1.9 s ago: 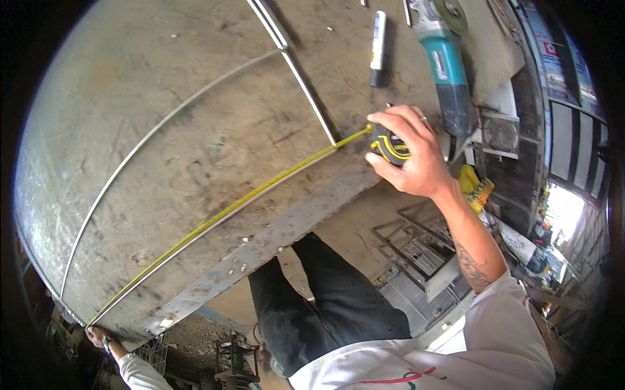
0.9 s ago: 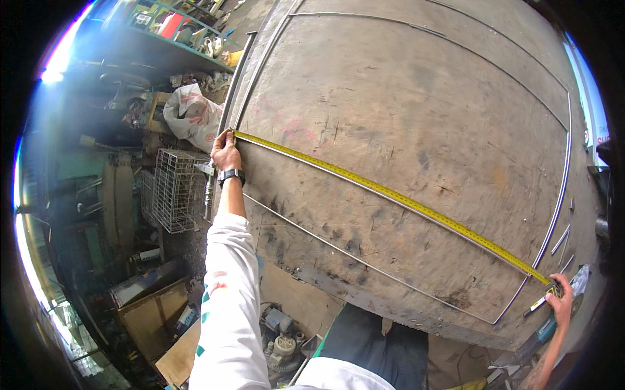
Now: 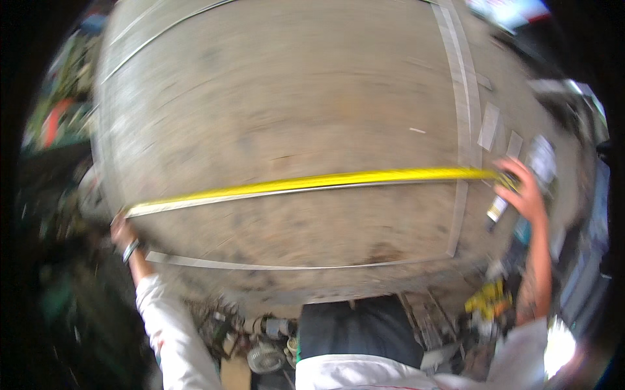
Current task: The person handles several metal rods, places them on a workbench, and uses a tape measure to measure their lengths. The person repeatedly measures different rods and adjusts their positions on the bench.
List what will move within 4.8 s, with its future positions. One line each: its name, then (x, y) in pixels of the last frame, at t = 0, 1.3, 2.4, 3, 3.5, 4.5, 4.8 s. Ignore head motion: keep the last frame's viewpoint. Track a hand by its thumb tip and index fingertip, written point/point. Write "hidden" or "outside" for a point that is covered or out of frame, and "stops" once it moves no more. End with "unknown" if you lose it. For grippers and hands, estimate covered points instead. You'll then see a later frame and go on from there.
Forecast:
yellow and black tape measure: (509, 181) (517, 295) (473, 307) stops
rectangular bent metal rod frame: (303, 190) (303, 190) (279, 177) (271, 224) (271, 241) (276, 242) (279, 254)
left hand: (124, 216)/(121, 211) (143, 256)/(139, 252) (209, 191)/(205, 182) (200, 242)/(196, 234) (185, 251)/(183, 243) (150, 225)/(145, 224) (156, 238)/(153, 237)
right hand: (500, 193)/(502, 167) (492, 274)/(492, 260) (392, 186)/(394, 166) (370, 229)/(372, 223) (377, 253)/(378, 247) (469, 206)/(461, 212) (466, 211)/(458, 217)

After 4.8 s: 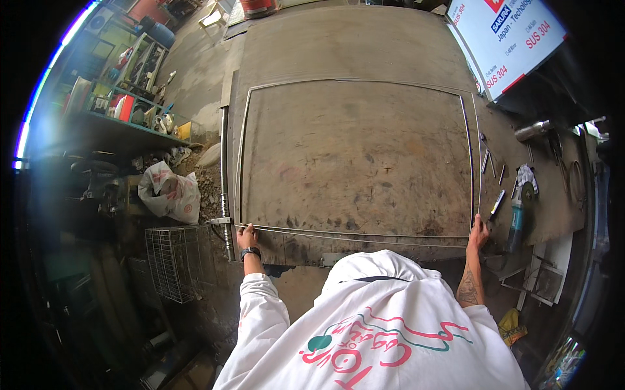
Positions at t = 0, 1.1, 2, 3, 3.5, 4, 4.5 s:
rectangular bent metal rod frame: (359, 241) (360, 237) (372, 232) (368, 234) (375, 237) stops
left hand: (248, 222)/(243, 222) (238, 218)/(235, 215) (235, 218)/(232, 215) (214, 207)/(220, 211) (216, 210)/(221, 211) (221, 210)/(226, 218) (231, 220)/(227, 213)
right hand: (477, 212)/(474, 220) (479, 207)/(478, 213) (468, 229)/(472, 229) (468, 214)/(472, 215) (468, 202)/(473, 205) (472, 204)/(475, 205) (469, 223)/(474, 222)

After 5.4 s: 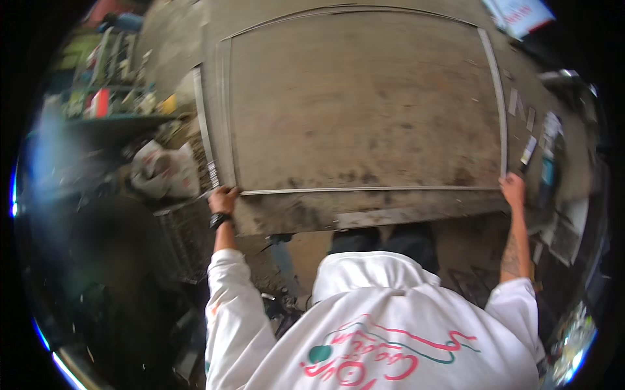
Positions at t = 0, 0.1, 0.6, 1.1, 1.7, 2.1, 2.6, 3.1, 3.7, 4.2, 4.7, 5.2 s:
rectangular bent metal rod frame: (376, 189) (363, 187) (368, 187) (370, 189) (371, 192) (398, 187) (381, 189) (371, 190) (380, 188) (386, 188) (396, 188) (390, 188)
left hand: (236, 188)/(229, 190) (232, 190)/(227, 191) (231, 187)/(227, 187) (230, 189)/(226, 188) (237, 191)/(233, 193) (230, 193)/(226, 193) (232, 194)/(229, 195) (234, 194)/(231, 194) (232, 194)/(228, 195) stops

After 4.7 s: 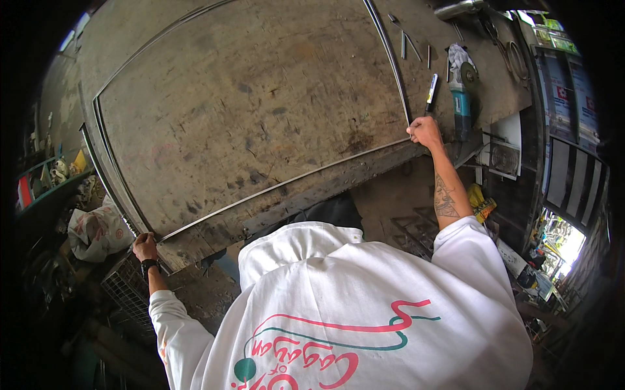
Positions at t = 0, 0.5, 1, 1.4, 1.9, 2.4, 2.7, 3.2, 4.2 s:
yellow and black tape measure: hidden hidden hidden (423, 134) (372, 165) (328, 200) (298, 185) (222, 217) (339, 176)
rectangular bent metal rod frame: (288, 181) (285, 180) (288, 176) (281, 178) (253, 185) stops
left hand: (150, 232)/(149, 233) (150, 231)/(148, 231) (153, 231)/(151, 233) (174, 243)/(166, 243) (328, 185)/(330, 179) (305, 204)/(300, 193) (202, 238)/(194, 231) (214, 226)/(186, 239) (225, 214)/(208, 215)
right hand: (408, 129)/(410, 129) (408, 128)/(411, 129) (412, 129)/(413, 131) (420, 135)/(424, 127) (378, 176)/(361, 159) (333, 211)/(316, 190) (293, 202)/(293, 182) (220, 228)/(219, 206) (334, 188)/(333, 167)

